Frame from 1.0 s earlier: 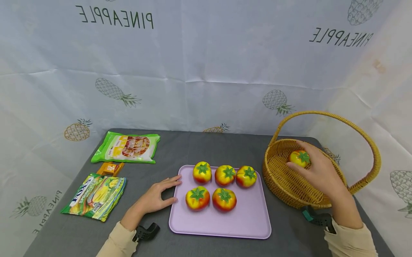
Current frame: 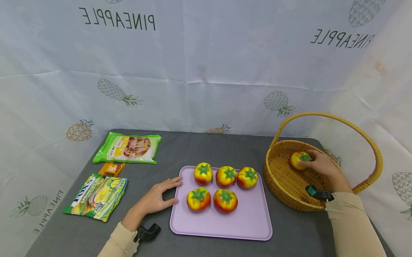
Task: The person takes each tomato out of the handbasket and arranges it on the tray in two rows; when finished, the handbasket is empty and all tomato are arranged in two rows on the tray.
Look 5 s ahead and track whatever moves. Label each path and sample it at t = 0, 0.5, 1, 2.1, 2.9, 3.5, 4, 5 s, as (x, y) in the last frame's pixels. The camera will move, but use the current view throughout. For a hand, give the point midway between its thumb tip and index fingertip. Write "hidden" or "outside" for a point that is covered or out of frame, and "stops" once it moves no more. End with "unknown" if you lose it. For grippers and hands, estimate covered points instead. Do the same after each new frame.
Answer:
yellow-red tomato with green top: (299, 161) (299, 161) (301, 154) (276, 171) (251, 203) (250, 204) (251, 203) hidden
right hand: (305, 156) (304, 160) (303, 151) (279, 170) (252, 203) stops

